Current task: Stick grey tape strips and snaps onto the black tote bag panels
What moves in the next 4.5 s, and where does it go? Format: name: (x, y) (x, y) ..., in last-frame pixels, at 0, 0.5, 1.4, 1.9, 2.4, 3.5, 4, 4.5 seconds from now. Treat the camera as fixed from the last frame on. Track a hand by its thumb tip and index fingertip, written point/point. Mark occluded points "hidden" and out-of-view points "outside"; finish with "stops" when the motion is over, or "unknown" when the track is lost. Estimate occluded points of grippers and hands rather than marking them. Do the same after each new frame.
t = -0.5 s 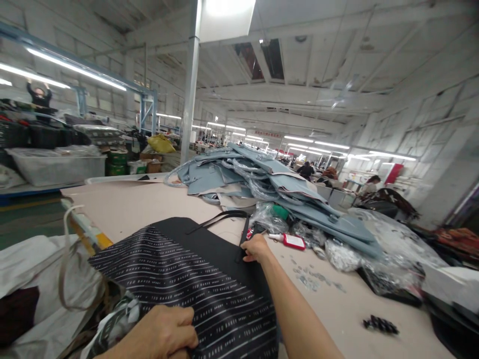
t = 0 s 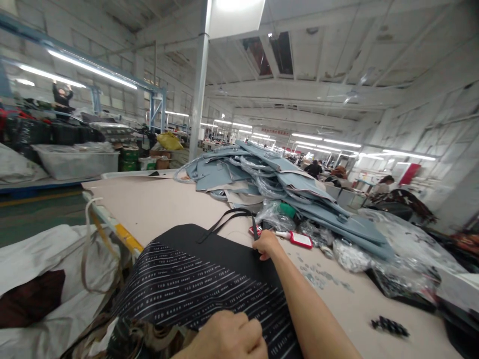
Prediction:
black tote panel with handle and striped lining: (210, 279) (269, 337) outside outside outside hidden (263, 339) (273, 338)
left hand: (251, 341)/(257, 356) (260, 311)/(263, 332) (276, 329)/(275, 324) (280, 328)/(280, 335) (279, 324)/(277, 333) unknown
right hand: (254, 247)/(256, 246) (300, 278)/(297, 269) outside outside outside (400, 316)/(402, 315) outside/(318, 357) outside/(319, 357)

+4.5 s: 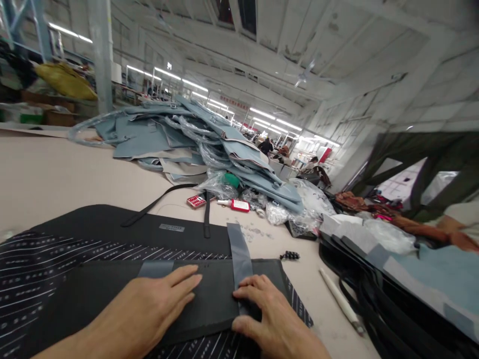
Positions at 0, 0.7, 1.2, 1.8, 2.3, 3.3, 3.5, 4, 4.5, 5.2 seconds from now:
black tote panel with handle and striped lining: (191, 299) (193, 296) (195, 294) (178, 301) (176, 301) stops
small silver washer: hidden hidden hidden (213, 260) (225, 251) (225, 256) (218, 259) (206, 267) stops
right hand: (237, 328)/(232, 299) (257, 237)/(256, 241) (260, 234)/(257, 241) (217, 258)/(214, 265) (225, 249)/(227, 254) (229, 254)/(226, 256) (218, 258)/(217, 260) (212, 264)/(206, 269) (212, 262)/(203, 271) (211, 263)/(202, 264)

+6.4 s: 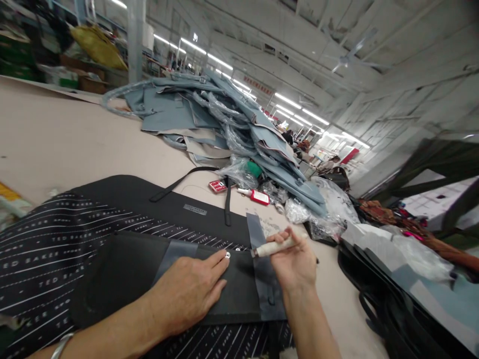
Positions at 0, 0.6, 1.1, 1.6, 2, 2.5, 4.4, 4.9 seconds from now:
black tote panel with handle and striped lining: (202, 285) (201, 290) (202, 291) (201, 289) (200, 290) (203, 289) hidden outside
black tote panel with handle and striped lining: (157, 219) (157, 219) (157, 219) (157, 219) (157, 219) (157, 219) (157, 219) (162, 261)
white-handled hand tool: (274, 247) (239, 246) (240, 254) (210, 222) (213, 220) (212, 232) hidden hidden
left hand: (219, 280)/(229, 266) (221, 282)/(230, 263) (220, 281)/(230, 267) (219, 282)/(223, 271) (219, 281)/(224, 271) (219, 283)/(221, 276) unknown
right hand: (293, 231)/(291, 232) (271, 218)/(263, 230) (226, 237)/(220, 253) (196, 216)/(201, 234) (198, 214)/(203, 233) (204, 226)/(211, 244) outside unknown

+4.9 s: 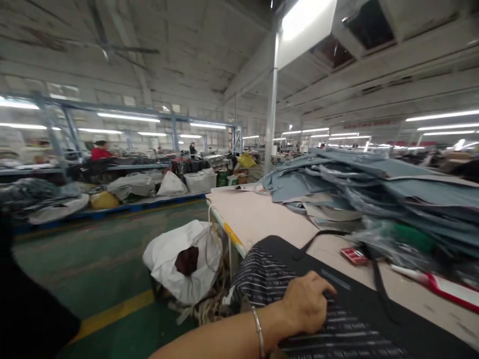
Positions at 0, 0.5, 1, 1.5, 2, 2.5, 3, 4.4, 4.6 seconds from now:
black tote panel with handle and striped lining: (333, 314) (356, 328) (356, 328) (339, 322) (345, 324) (359, 338) outside (367, 337) (366, 336)
small dark snap: hidden (332, 343) hidden hidden hidden hidden outside outside outside
left hand: (323, 299)/(340, 297) (324, 292)/(351, 314) (354, 329)/outside (322, 267)/(326, 262) (325, 273)/(328, 260) (334, 278)/(338, 268) (374, 331)/(373, 323) outside outside

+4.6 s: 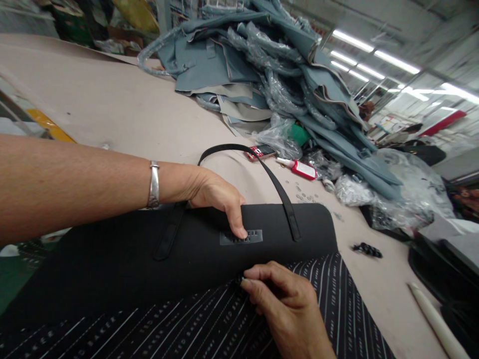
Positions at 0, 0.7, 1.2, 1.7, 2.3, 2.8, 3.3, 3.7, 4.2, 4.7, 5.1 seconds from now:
black tote panel with handle and striped lining: (206, 294) (206, 292) (204, 297) (226, 251) (233, 250) (231, 254) (227, 260) (228, 258) (230, 256) stops
white-handled hand tool: (436, 321) (436, 321) (436, 321) (436, 321) (436, 321) (436, 321) (436, 321) (436, 321) (436, 321) (436, 321) (424, 309)
left hand: (244, 242)/(246, 247) (248, 263)/(249, 256) (249, 260)/(249, 258) (274, 206)/(272, 212) (258, 311)/(265, 263) unknown
right hand: (245, 279)/(242, 284) (247, 272)/(255, 289) (248, 270)/(255, 288) (325, 284)/(314, 273) (426, 304)/(400, 268) (260, 233)/(257, 220) (256, 230)/(255, 221) (256, 228)/(254, 227) (258, 229)/(251, 229) (330, 230)/(321, 217) (425, 315)/(419, 302)

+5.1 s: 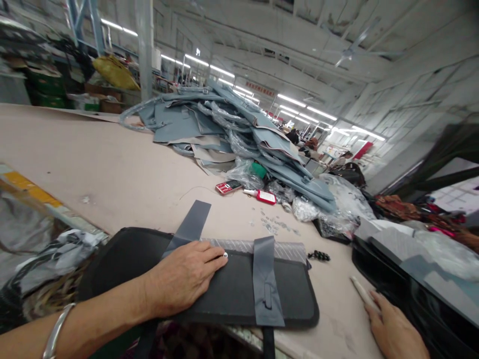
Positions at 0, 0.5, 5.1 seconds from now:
black tote panel with handle and striped lining: (206, 279) (202, 280) outside
white-handled hand tool: (367, 299) (282, 252) (397, 275)
small silver washer: (225, 255) (225, 256) outside
left hand: (212, 273)/(229, 265) (212, 274)/(226, 264) (421, 299)/(382, 327)
right hand: (368, 305)/(366, 295) (309, 228)/(307, 237) outside

